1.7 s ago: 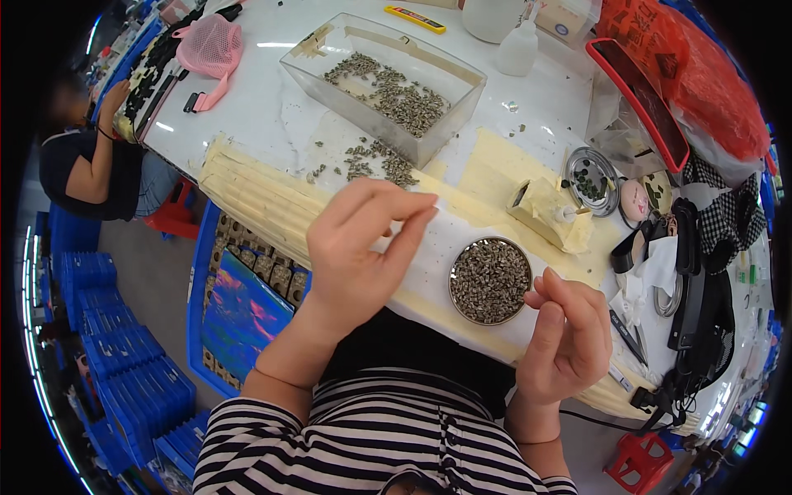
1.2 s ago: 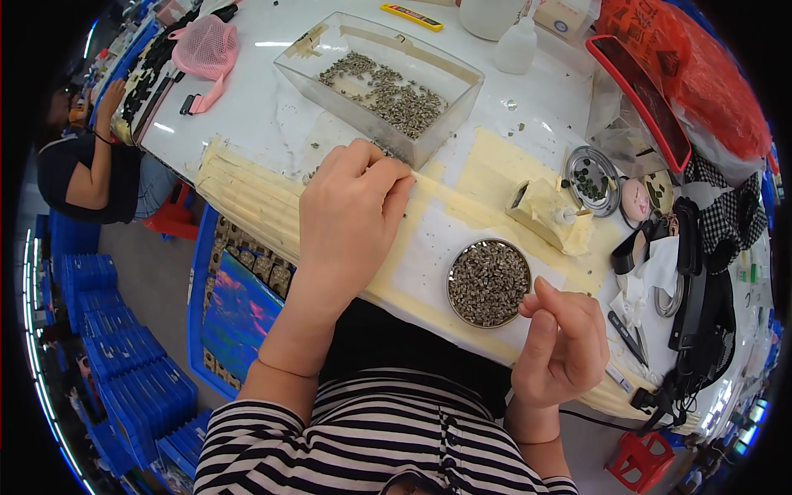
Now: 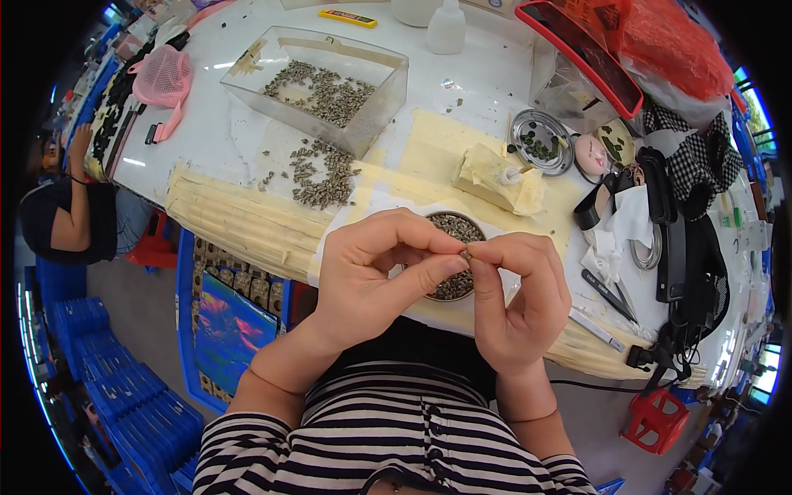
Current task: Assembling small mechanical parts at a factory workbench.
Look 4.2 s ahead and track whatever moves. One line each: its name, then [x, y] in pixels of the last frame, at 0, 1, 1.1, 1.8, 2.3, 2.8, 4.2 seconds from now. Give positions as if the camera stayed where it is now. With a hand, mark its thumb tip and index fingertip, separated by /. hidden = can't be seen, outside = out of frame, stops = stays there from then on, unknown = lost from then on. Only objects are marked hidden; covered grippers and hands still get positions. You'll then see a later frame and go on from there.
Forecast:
left hand: [450, 270]/[455, 246] [442, 268]/[451, 243] [441, 268]/[453, 242] [439, 261]/[447, 234] [438, 254]/[447, 233] [449, 267]/[456, 247] [320, 168]/[319, 161]
right hand: [470, 253]/[478, 246] [464, 257]/[471, 241] [464, 257]/[472, 241] [458, 258]/[465, 242] [465, 256]/[469, 234] [470, 262]/[477, 241] [492, 259]/[503, 244]

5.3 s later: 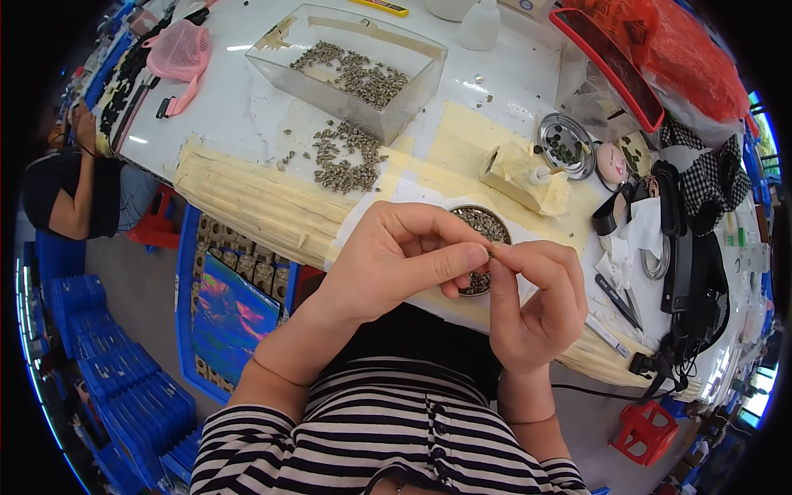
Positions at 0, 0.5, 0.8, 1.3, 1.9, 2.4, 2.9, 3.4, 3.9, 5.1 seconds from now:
left hand: [474, 255]/[482, 247] [470, 250]/[479, 243] [474, 259]/[480, 249] [470, 255]/[471, 233] [463, 258]/[471, 236] [462, 259]/[465, 235] [469, 258]/[473, 239] unknown
right hand: [488, 256]/[498, 244] [486, 258]/[500, 243] [485, 261]/[496, 243] [487, 255]/[499, 236] [482, 254]/[490, 233] [486, 255]/[492, 230] [497, 255]/[505, 228] [511, 257]/[513, 234] [505, 260]/[511, 237] [502, 256]/[503, 234]

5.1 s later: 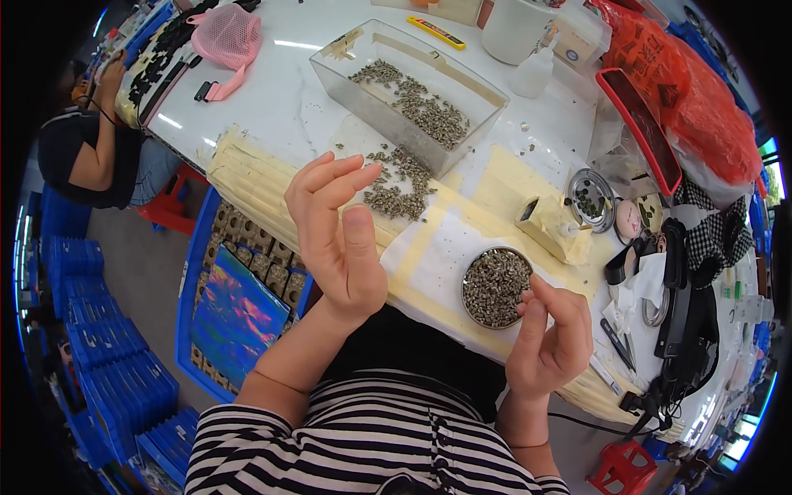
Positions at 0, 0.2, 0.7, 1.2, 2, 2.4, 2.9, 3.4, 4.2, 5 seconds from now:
small metal part: hidden hidden hidden hidden hidden [381, 136] [498, 263] [520, 288] [511, 284] [505, 269]
left hand: [347, 209]/[368, 167] [346, 210]/[369, 171] [357, 143]/[355, 134] [383, 149]/[377, 146] [383, 142]/[375, 144] [376, 144]/[372, 140] [486, 243]/[498, 257] [512, 280]/[513, 282] [499, 284]/[508, 283] [489, 276]/[501, 260]
right hand: [527, 295]/[533, 277] [528, 295]/[533, 277] [528, 296]/[533, 277] [533, 300]/[532, 281] [525, 296]/[530, 278] [521, 300]/[531, 282] [508, 301]/[528, 291] [513, 296]/[530, 285] [511, 292]/[527, 278] [504, 293]/[520, 268]

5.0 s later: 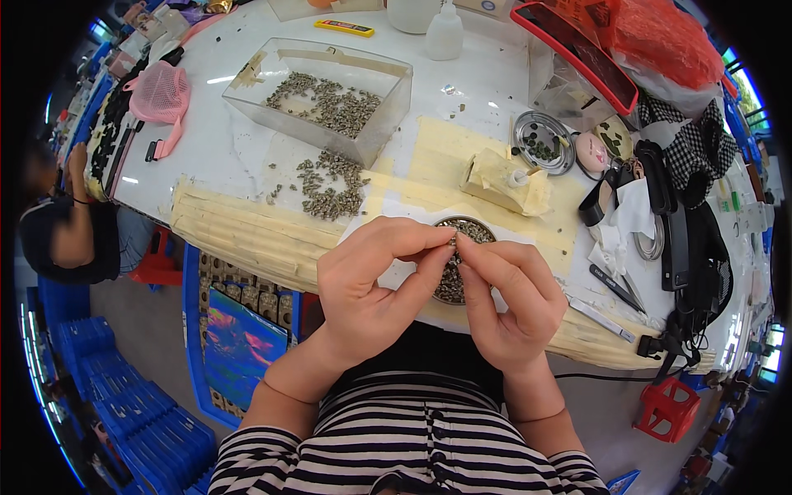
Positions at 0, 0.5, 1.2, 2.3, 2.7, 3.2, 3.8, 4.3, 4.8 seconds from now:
small metal part: [453, 240] [455, 248] [458, 252] [463, 259] [461, 262] [460, 264] [464, 262] [467, 239] [466, 218]
left hand: [439, 252]/[444, 232] [436, 254]/[444, 233] [445, 265]/[424, 184] [449, 266]/[457, 247] [448, 267]/[453, 251] [447, 270]/[449, 258] [447, 270]/[451, 255] [452, 244]/[457, 230] [454, 225]/[455, 208]
right hand: [462, 265]/[464, 234] [460, 264]/[462, 236] [463, 260]/[467, 242] [468, 261]/[477, 253] [465, 262]/[477, 257] [464, 263]/[472, 253] [467, 261]/[475, 254] [497, 254]/[503, 235] [535, 183]/[544, 169]

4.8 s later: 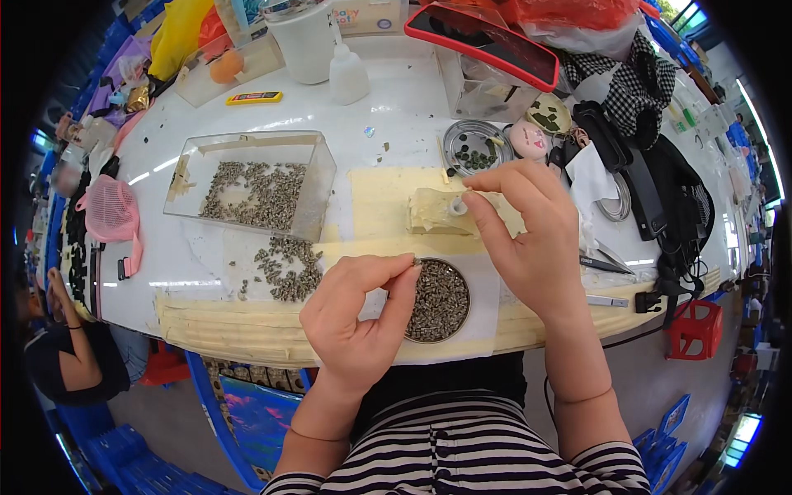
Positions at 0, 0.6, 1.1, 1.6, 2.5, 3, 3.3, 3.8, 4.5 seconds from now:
thin glue applicator needle with tan handle: [468, 192] [472, 239] [470, 241] [471, 240] [469, 240] [490, 197] [469, 203] stops
left hand: [409, 272]/[403, 259] [413, 277]/[407, 265] [413, 276]/[406, 264] [414, 277]/[408, 264] [414, 277]/[405, 266] [411, 277]/[405, 264] [412, 283]/[407, 266] [416, 292]/[416, 277] [412, 283]/[410, 275]
right hand: [475, 201]/[479, 185] [470, 240]/[477, 233] [466, 240]/[474, 234] [465, 242]/[474, 236] [469, 238]/[478, 232] [496, 199]/[506, 195] [477, 215]/[493, 196] [428, 281]/[429, 279] [457, 269]/[445, 259]

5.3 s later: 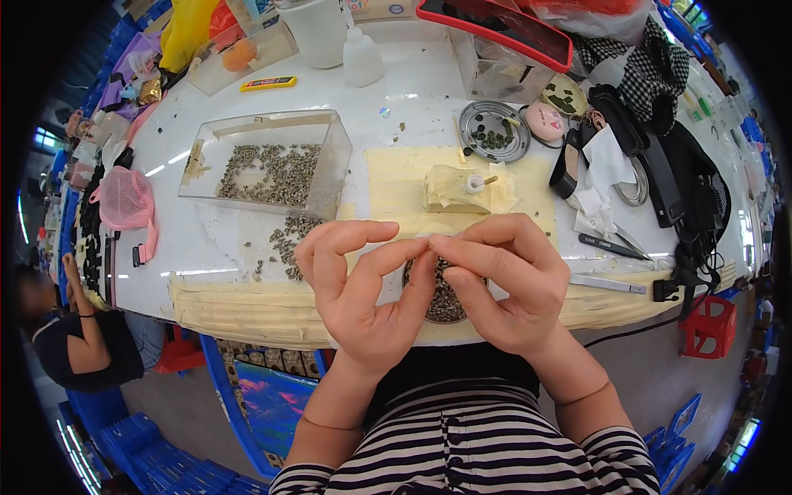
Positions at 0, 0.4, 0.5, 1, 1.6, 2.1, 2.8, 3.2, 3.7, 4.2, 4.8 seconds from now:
small metal part: [432, 245] [435, 247] [436, 245] [424, 249] [440, 249] [447, 249] [449, 257] [437, 252] [441, 254] [432, 252] [439, 252]
left hand: [424, 255]/[419, 243] [422, 256]/[418, 247] [423, 255]/[419, 246] [422, 254]/[415, 245] [426, 259]/[425, 249] [433, 262]/[431, 251] [434, 266]/[434, 262] [433, 265]/[427, 257] stops
right hand: [443, 270]/[437, 238] [456, 258]/[441, 239] [459, 261]/[443, 240] [442, 273]/[434, 243] [451, 260]/[440, 243] [452, 259]/[451, 244] [450, 266]/[438, 246] [444, 266]/[443, 242] [449, 262]/[439, 243] [440, 272]/[440, 250] [451, 259]/[442, 244]

